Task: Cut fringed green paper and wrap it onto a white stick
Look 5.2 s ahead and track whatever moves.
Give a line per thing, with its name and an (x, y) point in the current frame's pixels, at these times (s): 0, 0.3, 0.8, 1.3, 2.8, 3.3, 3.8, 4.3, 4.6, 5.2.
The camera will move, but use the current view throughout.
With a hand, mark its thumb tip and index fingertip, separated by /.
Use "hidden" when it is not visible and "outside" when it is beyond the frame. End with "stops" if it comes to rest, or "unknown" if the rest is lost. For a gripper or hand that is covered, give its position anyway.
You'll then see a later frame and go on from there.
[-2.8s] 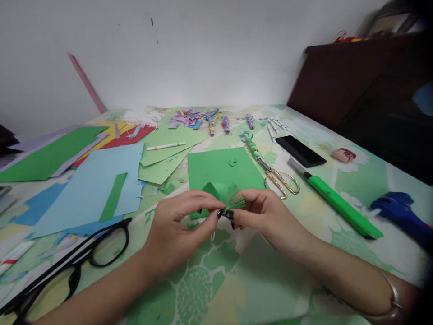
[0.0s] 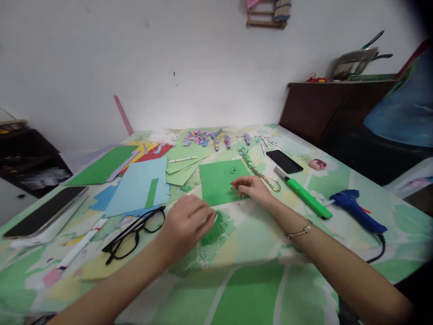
fringed green paper strip: (212, 231) (219, 168) (226, 213) (223, 210) (222, 211) (221, 207) (221, 209) stops
left hand: (212, 213)/(213, 215) (212, 152)/(212, 158) (227, 234)/(228, 237) (225, 234)/(226, 236) (222, 229)/(224, 230) (224, 223)/(223, 215) (222, 221)/(221, 214) (224, 222)/(223, 212) (219, 228)/(219, 229) (223, 227)/(223, 220)
right hand: (235, 188)/(232, 185) (239, 179)/(237, 178) (237, 183)/(235, 183) (236, 229)/(229, 228) (237, 226)/(231, 220) (235, 226)/(230, 213) (236, 226)/(231, 213) (236, 226)/(230, 214) (236, 226)/(230, 217) (233, 232)/(228, 228)

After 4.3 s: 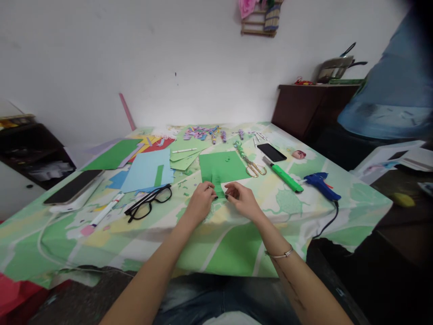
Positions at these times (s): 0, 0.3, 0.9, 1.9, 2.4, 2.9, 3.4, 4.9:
fringed green paper strip: (217, 185) (217, 185) (217, 186) (216, 184) (217, 183) (217, 185) (217, 184) (225, 181)
left hand: (219, 194)/(219, 188) (216, 199)/(216, 199) (219, 197)/(218, 193) (217, 195)/(217, 188) (216, 194)/(216, 188) (217, 194)/(217, 188) (218, 194)/(217, 188) (228, 188)/(220, 182)
right hand: (229, 196)/(224, 188) (228, 197)/(224, 190) (226, 201)/(222, 197) (215, 197)/(217, 193) (214, 198)/(217, 197) (218, 199)/(217, 199) (216, 197)/(218, 197) (224, 189)/(227, 182)

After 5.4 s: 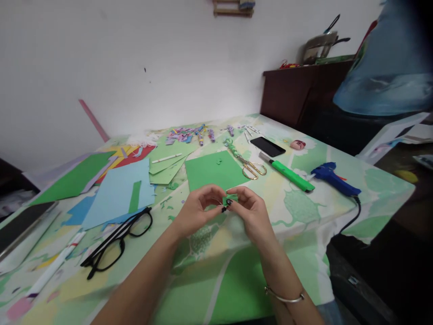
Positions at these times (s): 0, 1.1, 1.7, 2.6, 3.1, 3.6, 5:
left hand: (228, 208)/(225, 199) (224, 204)/(223, 190) (223, 205)/(220, 192) (224, 203)/(215, 193) (222, 200)/(211, 190) (224, 201)/(215, 191) (221, 203)/(220, 198)
right hand: (227, 201)/(229, 193) (225, 205)/(228, 194) (226, 206)/(226, 195) (257, 190)/(253, 196) (225, 203)/(227, 205) (224, 203)/(226, 204) (228, 206)/(226, 204)

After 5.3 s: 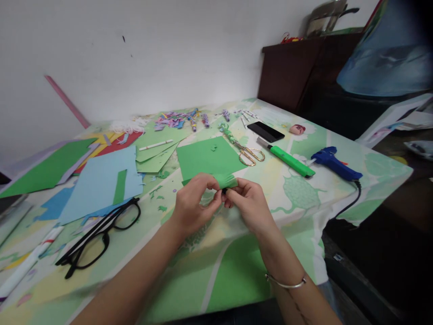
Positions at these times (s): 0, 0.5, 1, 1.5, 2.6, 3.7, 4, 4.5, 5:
left hand: (218, 192)/(220, 192) (220, 193)/(224, 195) (219, 194)/(225, 197) (219, 193)/(225, 197) (222, 196)/(230, 197) (219, 191)/(222, 192) (219, 189)/(224, 191) (219, 188)/(225, 189) (219, 188)/(227, 186)
right hand: (226, 194)/(223, 192) (228, 194)/(228, 193) (229, 194)/(230, 194) (230, 194)/(229, 196) (231, 195)/(231, 198) (223, 193)/(227, 188) stops

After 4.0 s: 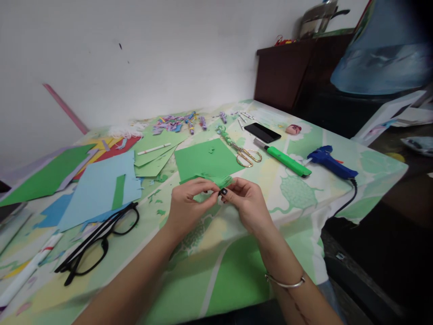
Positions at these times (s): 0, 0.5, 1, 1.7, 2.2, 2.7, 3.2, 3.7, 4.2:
left hand: (216, 192)/(221, 193) (216, 191)/(221, 191) (215, 190)/(223, 188) (210, 189)/(217, 183) (218, 189)/(219, 191) (215, 184)/(215, 182) (215, 183)/(212, 183) (220, 187)/(217, 187) (223, 192)/(220, 185)
right hand: (220, 191)/(224, 192) (220, 190)/(225, 193) (221, 187)/(223, 192) (225, 184)/(225, 192) (225, 185)/(227, 193) (219, 189)/(220, 196) (217, 194)/(221, 183) (218, 199)/(225, 179) (223, 188)/(228, 178)

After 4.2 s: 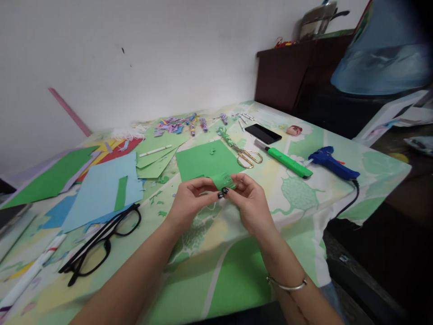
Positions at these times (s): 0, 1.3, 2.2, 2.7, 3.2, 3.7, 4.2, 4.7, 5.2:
left hand: (224, 194)/(221, 187) (221, 194)/(226, 195) (218, 194)/(223, 196) (218, 194)/(220, 196) (221, 194)/(216, 190) (221, 196)/(214, 187) (221, 195)/(215, 187) (221, 192)/(208, 184) (220, 192)/(208, 187)
right hand: (224, 190)/(229, 179) (226, 186)/(229, 186) (225, 188)/(229, 188) (222, 195)/(227, 188) (223, 193)/(226, 188) (223, 195)/(224, 188) (225, 194)/(224, 189) (220, 197)/(222, 189) (221, 198)/(222, 192)

